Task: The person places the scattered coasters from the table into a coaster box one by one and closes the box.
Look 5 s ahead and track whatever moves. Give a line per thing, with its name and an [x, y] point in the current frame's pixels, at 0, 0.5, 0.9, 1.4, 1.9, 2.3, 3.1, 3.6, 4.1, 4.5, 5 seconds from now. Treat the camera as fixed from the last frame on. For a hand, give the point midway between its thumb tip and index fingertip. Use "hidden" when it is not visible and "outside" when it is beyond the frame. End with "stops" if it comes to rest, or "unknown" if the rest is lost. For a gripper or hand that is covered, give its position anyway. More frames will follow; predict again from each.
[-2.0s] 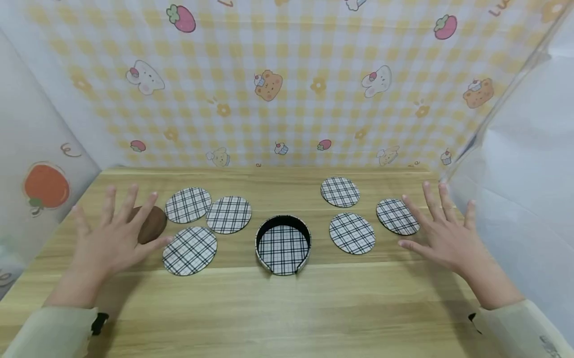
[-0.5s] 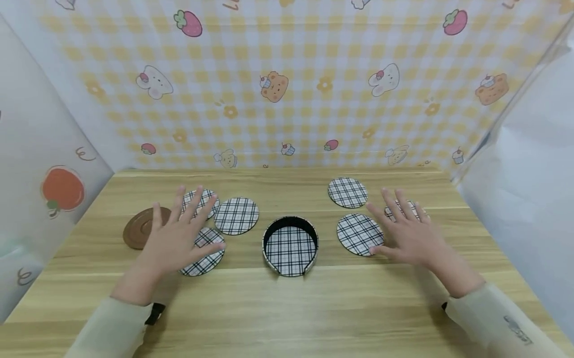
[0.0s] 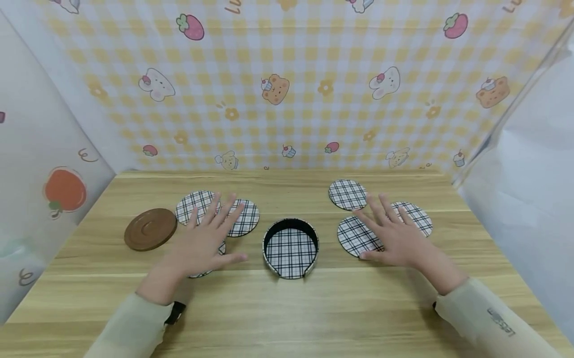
round black-and-white plaid coaster: [360, 237] [360, 237] [360, 237] [359, 237] [359, 238] [356, 236] [335, 235] [311, 238] [291, 245] [289, 246] [289, 252]
left hand: [241, 231] [262, 240] [273, 246] stops
right hand: [355, 233] [354, 236] [353, 238] [352, 241] [353, 242] [349, 240] [328, 240] [305, 245] [286, 252] stops

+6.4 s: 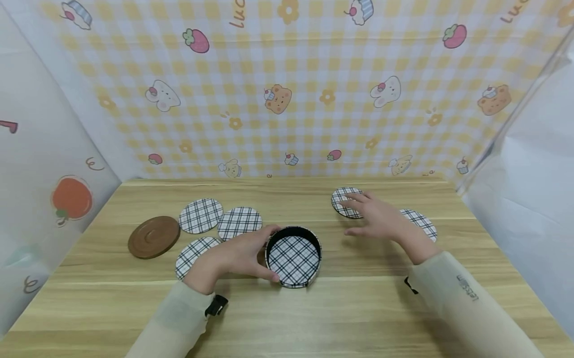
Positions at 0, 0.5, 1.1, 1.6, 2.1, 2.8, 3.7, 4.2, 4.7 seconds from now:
round black-and-white plaid coaster: [350, 202] [350, 202] [349, 202] [349, 202] [350, 204] [355, 211] [345, 221] [333, 230] [315, 238]
right hand: [340, 219] [342, 206] [341, 203] [342, 204] [343, 207] [348, 214] [338, 226] [325, 237] [307, 245]

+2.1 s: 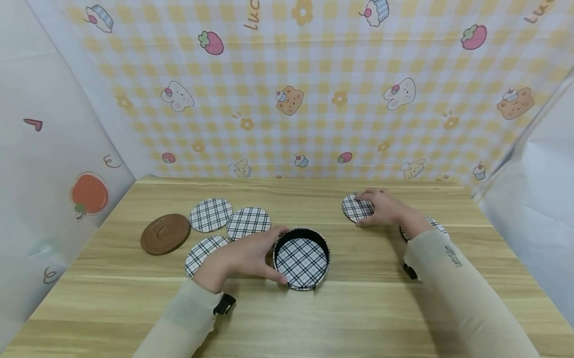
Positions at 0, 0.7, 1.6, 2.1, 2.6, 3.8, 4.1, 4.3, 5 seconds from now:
round black-and-white plaid coaster: [361, 207] [365, 215] [355, 224] [343, 233] [324, 241] [299, 256] [299, 260] stops
right hand: [353, 210] [358, 218] [347, 229] [334, 240] [315, 247] [292, 265] [292, 264] [296, 261] [333, 252]

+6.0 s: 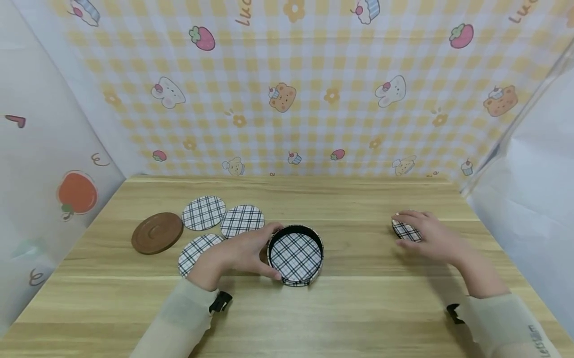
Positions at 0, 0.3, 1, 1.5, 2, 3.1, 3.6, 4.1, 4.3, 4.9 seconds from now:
round black-and-white plaid coaster: [413, 229] [413, 229] [413, 229] [414, 228] [412, 229] [386, 229] [372, 230] [352, 232] [341, 234] [313, 242]
right hand: [393, 231] [400, 229] [403, 229] [404, 233] [403, 233] [378, 235] [364, 237] [344, 239] [335, 242] [306, 251]

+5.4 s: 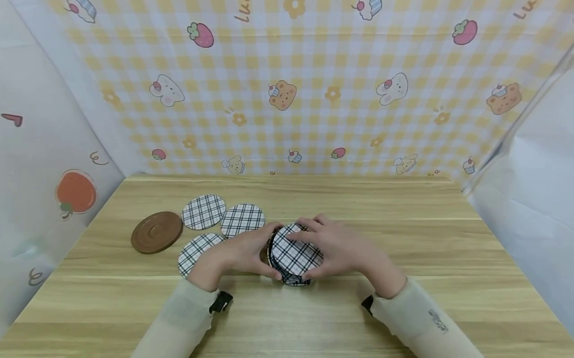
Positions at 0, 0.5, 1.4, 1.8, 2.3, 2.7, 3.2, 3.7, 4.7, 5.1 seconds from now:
round black-and-white plaid coaster: [199, 251] [199, 251] [199, 251] [199, 251] [199, 251] [199, 251] [199, 251] [199, 251] [211, 256] [210, 257]
left hand: [281, 253] [281, 252] [280, 251] [281, 251] [281, 251] [271, 248] [230, 242] [211, 250] [208, 257] [207, 258]
right hand: [291, 259] [286, 262] [305, 252] stops

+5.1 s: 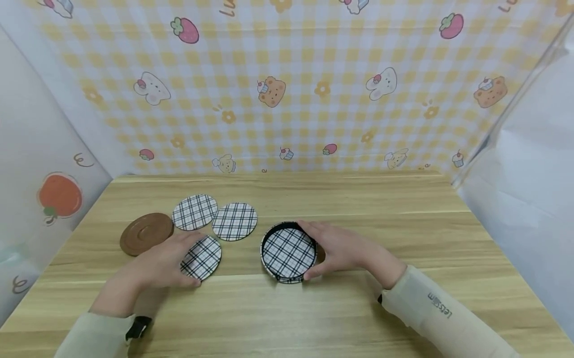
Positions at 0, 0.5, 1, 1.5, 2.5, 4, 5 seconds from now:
round black-and-white plaid coaster: [198, 258] [200, 259] [202, 260] [211, 257] [240, 250] [283, 248] [290, 250]
left hand: [199, 259] [202, 260] [206, 260] [215, 259] [241, 253] [284, 253] [293, 255]

